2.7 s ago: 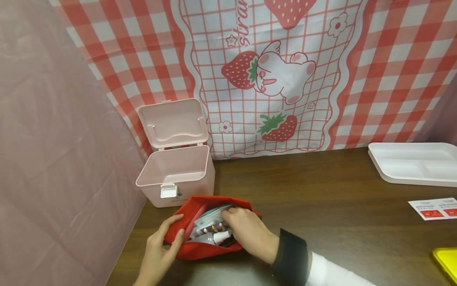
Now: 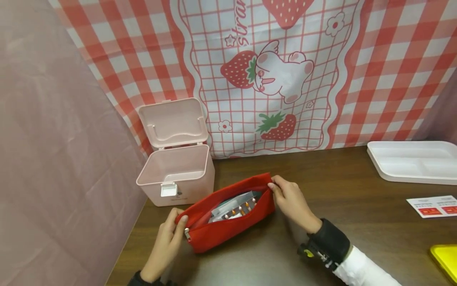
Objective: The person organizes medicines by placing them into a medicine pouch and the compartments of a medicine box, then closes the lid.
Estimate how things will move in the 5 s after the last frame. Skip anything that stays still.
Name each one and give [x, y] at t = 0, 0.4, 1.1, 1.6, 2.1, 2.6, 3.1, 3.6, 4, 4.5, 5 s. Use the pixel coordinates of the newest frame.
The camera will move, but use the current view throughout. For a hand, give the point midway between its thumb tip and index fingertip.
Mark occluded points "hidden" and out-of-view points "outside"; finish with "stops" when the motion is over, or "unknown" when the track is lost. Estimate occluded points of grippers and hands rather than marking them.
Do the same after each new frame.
red zippered pouch: [227, 213] [241, 207] [248, 206] stops
blister pack of orange capsules: [240, 211] [240, 211] [240, 211] [256, 204] [263, 201] stops
left hand: [193, 218] [207, 210] [217, 208] [216, 208] [216, 206] [218, 209] [218, 209] [220, 211] [220, 212] [221, 214] [223, 220]
right hand: [271, 185] [281, 175] [286, 173] [263, 206] [236, 233] [223, 231] [224, 230] [225, 231] [229, 227] stops

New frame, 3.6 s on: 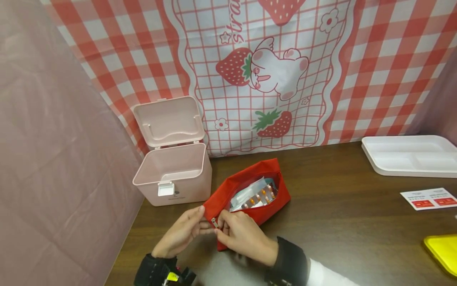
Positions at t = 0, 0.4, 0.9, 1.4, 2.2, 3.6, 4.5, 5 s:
red zippered pouch: [246, 202] [246, 203] [246, 202] [246, 204] [241, 209] [237, 211] stops
left hand: [218, 209] [218, 210] [218, 212] [221, 218] [218, 223] [206, 224] stops
right hand: [223, 229] [227, 224] [229, 222] [229, 221] [245, 211] [283, 174] [280, 170] [273, 181]

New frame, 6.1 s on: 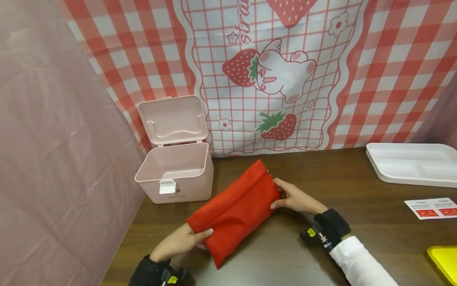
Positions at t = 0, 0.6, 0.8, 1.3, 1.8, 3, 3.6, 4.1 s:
red zippered pouch: [236, 213] [202, 185] [189, 172] [166, 153] [163, 149] [169, 161] [177, 164] [182, 169]
left hand: [218, 226] [177, 187] [163, 171] [137, 146] [133, 140] [151, 154] [169, 161] [174, 166]
right hand: [272, 198] [245, 181] [233, 174] [212, 162] [205, 163] [205, 167] stops

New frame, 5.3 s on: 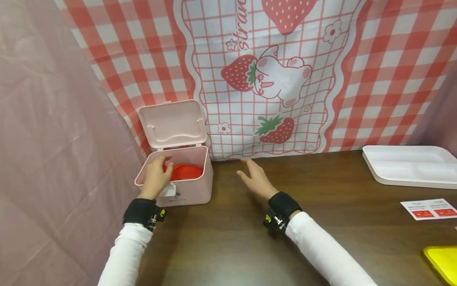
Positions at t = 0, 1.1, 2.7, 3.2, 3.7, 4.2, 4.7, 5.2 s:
white compartment tray: [413, 166] [413, 166] [412, 166] [396, 169] [371, 178] [343, 186] [317, 193] [300, 209]
left hand: [177, 159] [276, 171] [379, 182] [368, 186] [345, 194] [316, 200] [290, 204] unknown
right hand: [244, 165] [382, 161] unknown

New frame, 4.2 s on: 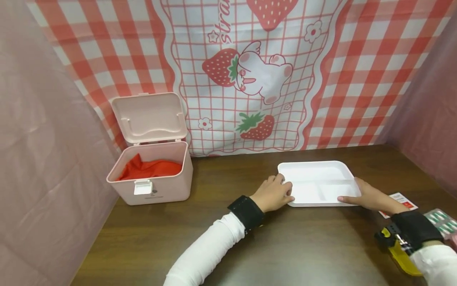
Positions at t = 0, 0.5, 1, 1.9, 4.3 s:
white compartment tray: [318, 184] [294, 190] [278, 206] [268, 226] hidden
left hand: [293, 197] [269, 200] unknown
right hand: [344, 186] [325, 194] [310, 209] [306, 234] unknown

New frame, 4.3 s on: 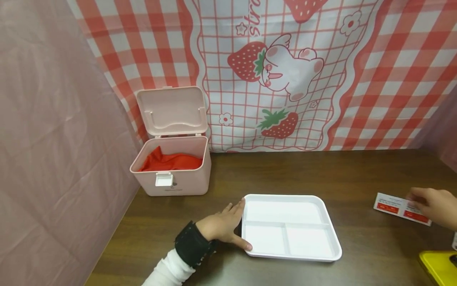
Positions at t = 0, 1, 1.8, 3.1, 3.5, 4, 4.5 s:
red and white twin sachet: hidden [289, 217] [265, 235] [267, 242] [267, 240] stops

